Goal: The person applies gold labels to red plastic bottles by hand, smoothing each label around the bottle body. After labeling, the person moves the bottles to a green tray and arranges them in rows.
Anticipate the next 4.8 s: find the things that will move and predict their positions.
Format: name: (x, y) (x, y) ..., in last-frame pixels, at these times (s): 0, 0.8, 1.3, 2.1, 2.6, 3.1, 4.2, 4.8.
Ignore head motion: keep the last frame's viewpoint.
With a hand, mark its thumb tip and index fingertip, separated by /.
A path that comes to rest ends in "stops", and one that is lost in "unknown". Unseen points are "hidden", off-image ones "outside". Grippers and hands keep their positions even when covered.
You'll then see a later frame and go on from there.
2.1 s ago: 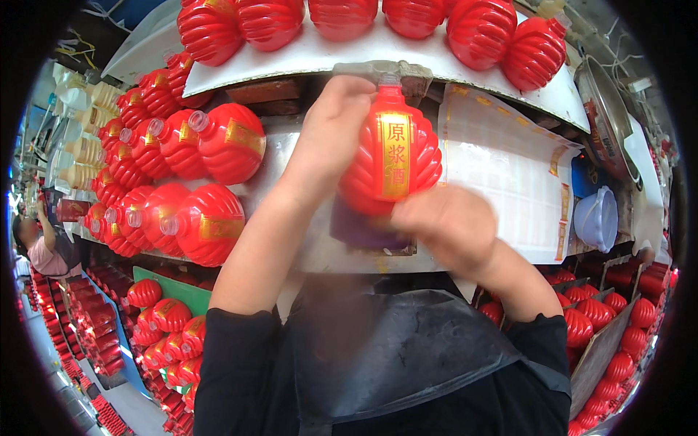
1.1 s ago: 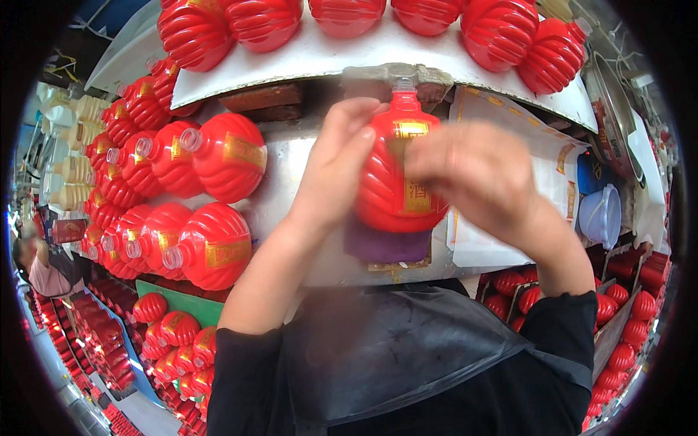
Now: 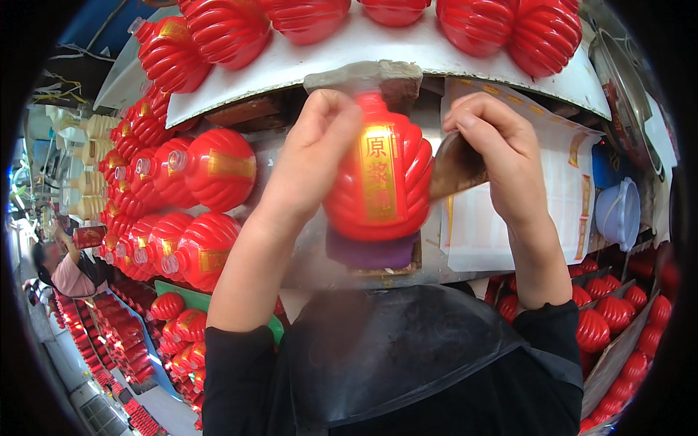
red ribbed bottle with gold label: (377, 172) (387, 184) (385, 187) (382, 174) (385, 188) (377, 184) (367, 181) (375, 188)
flat brown scraper: (456, 167) (453, 218) (406, 114) (385, 222) (448, 175) (446, 144) (412, 172) (406, 160)
left hand: (364, 121)/(352, 109) (394, 190)/(358, 119) (351, 130)/(354, 116) (337, 124)/(343, 118) (342, 151)/(347, 134) (354, 118)/(347, 90) (303, 134)/(312, 116) (330, 147)/(327, 121)
right hand: (452, 112)/(445, 120) (400, 140)/(402, 136) (415, 109)/(405, 75) (404, 214)/(390, 194) (454, 150)/(463, 127) (449, 153)/(444, 128) (414, 167)/(420, 133) (423, 165)/(418, 148)

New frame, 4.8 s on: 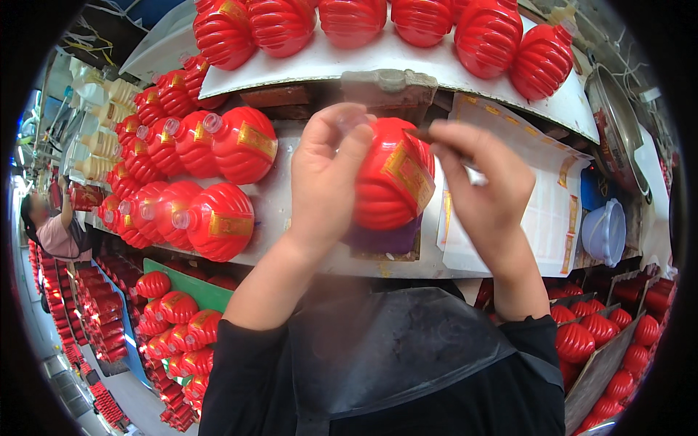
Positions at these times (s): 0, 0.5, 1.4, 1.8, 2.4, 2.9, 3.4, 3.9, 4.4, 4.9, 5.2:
red ribbed bottle with gold label: (390, 172) (376, 167) (365, 158) (304, 151) (292, 175) (289, 178) (289, 178) (289, 178) (289, 178) (289, 178) hidden
flat brown scraper: (423, 142) (399, 157) (371, 199) (452, 183) (467, 189) (469, 192) (471, 194) (471, 194) hidden hidden hidden
left hand: (362, 127)/(360, 108) (324, 111)/(334, 102) (302, 111)/(313, 107) (251, 121)/(253, 104) (296, 184)/(253, 160) (309, 229)/(285, 207) (307, 243)/(284, 218) (317, 243)/(298, 222) (350, 410)/(347, 408) (315, 382)/(314, 381) (307, 408)/(307, 406)
right hand: (435, 150)/(434, 133) (419, 168)/(415, 151) (401, 205)/(390, 196) (460, 177)/(463, 155) (472, 191)/(476, 170) (399, 178)/(389, 140) (375, 250)/(346, 209) (374, 255)/(351, 214) (383, 240)/(367, 203) (288, 256)/(274, 231) (247, 310)/(235, 291)

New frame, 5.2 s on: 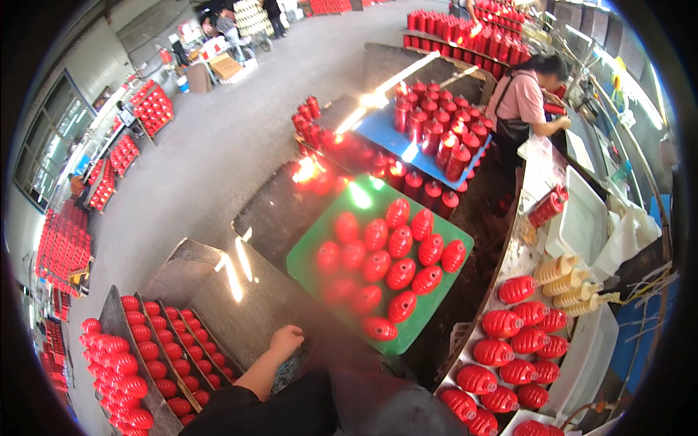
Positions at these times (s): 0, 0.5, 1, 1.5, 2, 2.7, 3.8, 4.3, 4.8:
left hand: (302, 339)/(301, 334) (307, 352)/(306, 348) (274, 349)/(271, 346) (244, 312)/(244, 311) (257, 321)/(257, 320) (228, 309)/(229, 311) (255, 246)/(258, 248) (249, 222)/(254, 221) (263, 216)/(269, 214)
right hand: (403, 357)/(418, 347) (395, 349)/(408, 340) (369, 323)/(382, 315) (334, 291)/(347, 285) (347, 300)/(358, 295) (313, 269)/(325, 267) (336, 276)/(346, 276) (315, 294)/(326, 297) (290, 297)/(301, 293)

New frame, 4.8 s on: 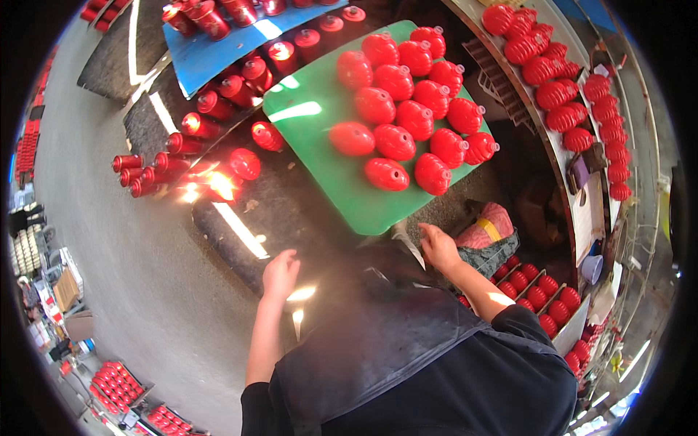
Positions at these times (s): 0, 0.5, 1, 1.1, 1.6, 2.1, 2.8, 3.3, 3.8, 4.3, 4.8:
red ribbed plastic bottle: (386, 174) (387, 173) (375, 172) (373, 176) (359, 220) (266, 284) (209, 262) (205, 253) (216, 251) stops
red ribbed plastic bottle: (394, 142) (394, 142) (392, 141) (392, 142) (385, 183) (271, 249) (197, 229) (200, 220) stops
red ribbed plastic bottle: (432, 174) (430, 171) (436, 178) (450, 191) (476, 187) (432, 231) (238, 233) (233, 224) (225, 228) stops
red ribbed plastic bottle: (448, 147) (448, 147) (448, 147) (446, 146) (446, 150) (400, 198) (209, 218) (210, 203) stops
left hand: (299, 262)/(295, 252) (401, 186)/(399, 164) (407, 152)/(393, 136) (409, 149)/(396, 138) (389, 194)/(384, 187) (275, 255)/(269, 250) (195, 234)/(192, 231) (196, 224)/(193, 220) (199, 234)/(196, 227) (220, 252)/(211, 252) (220, 254)/(213, 251)
right hand: (427, 238)/(424, 224) (430, 173)/(428, 164) (434, 159)/(434, 153) (451, 160)/(455, 149) (457, 151)/(460, 143) (414, 201)/(419, 195) (211, 220)/(213, 211) (207, 203)/(212, 195) (224, 229)/(223, 225) (239, 234)/(236, 227) (237, 194)/(230, 184)

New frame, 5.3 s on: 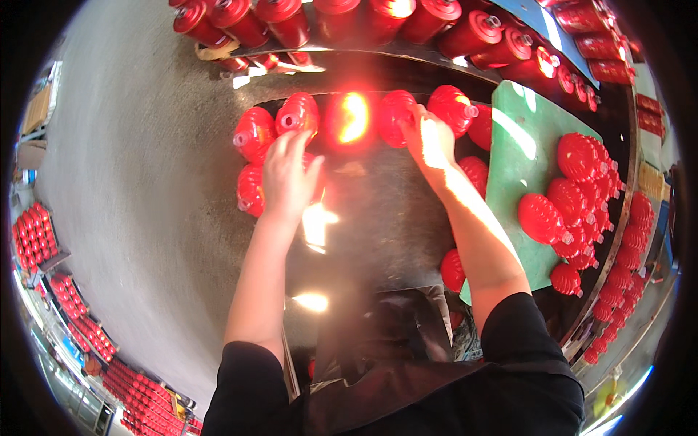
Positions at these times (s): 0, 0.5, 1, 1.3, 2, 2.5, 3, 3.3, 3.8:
red ribbed plastic bottle: (298, 118) (298, 118) (298, 118) (298, 118) (298, 118) (301, 121) (329, 116) (327, 115) (321, 121)
red ribbed plastic bottle: (349, 118) (349, 120) (339, 118) (339, 118) (339, 118) (347, 120) (374, 114) stops
red ribbed plastic bottle: (397, 118) (398, 118) (401, 112) (402, 111) hidden hidden (419, 113) stops
red ribbed plastic bottle: (450, 111) (451, 112) (459, 116) (462, 115) (434, 119) stops
left hand: (317, 158)/(305, 132) (345, 127)/(344, 106) (401, 131)/(401, 109) (414, 120)/(408, 110) (385, 117)/(384, 96) (301, 124)/(294, 112) (333, 111)/(330, 108) (337, 118)/(325, 103) (257, 135)/(251, 127)
right hand: (401, 122)/(411, 109) (459, 112)/(467, 106) (462, 113)/(471, 114) (462, 114)/(471, 115) (459, 110)/(465, 97) (346, 133)/(352, 114) (382, 116)/(385, 104) (380, 118)/(383, 104) (311, 202)/(312, 180)

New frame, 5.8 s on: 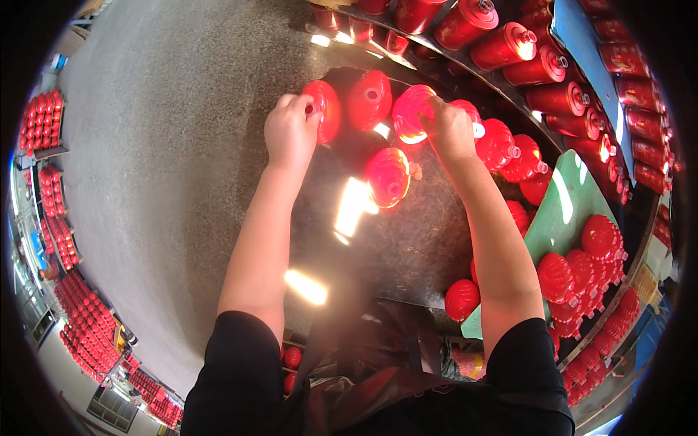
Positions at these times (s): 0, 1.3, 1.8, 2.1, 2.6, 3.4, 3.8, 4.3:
red ribbed plastic bottle: (320, 111) (322, 91) stops
red ribbed plastic bottle: (387, 178) (325, 159) (312, 154) (313, 152) (314, 158) stops
red ribbed plastic bottle: (554, 277) (554, 277) (554, 277) (554, 277) (554, 277) (557, 284) (536, 302) (395, 281)
red ribbed plastic bottle: hidden hidden hidden hidden (574, 310) (576, 312) (566, 313) (468, 254)
red ribbed plastic bottle: (547, 342) (547, 342) (547, 342) (547, 342) (547, 342) (546, 346) (537, 359) (502, 344)
red ribbed plastic bottle: hidden hidden hidden hidden (582, 335) (573, 323) (564, 328) (539, 324)
left hand: (317, 115)/(310, 102) (275, 149)/(269, 138) (276, 218)/(275, 211) (289, 219)/(289, 210) (429, 265)/(439, 249) (570, 311)/(576, 299) (558, 327)/(560, 320) (453, 270)/(460, 258)
right hand: (420, 117)/(429, 103) (328, 178)/(332, 172) (309, 171)/(312, 166) (306, 179)/(307, 163) (506, 331)/(523, 321) (567, 328)/(576, 326) (557, 336)/(559, 336) (515, 322)/(520, 315)

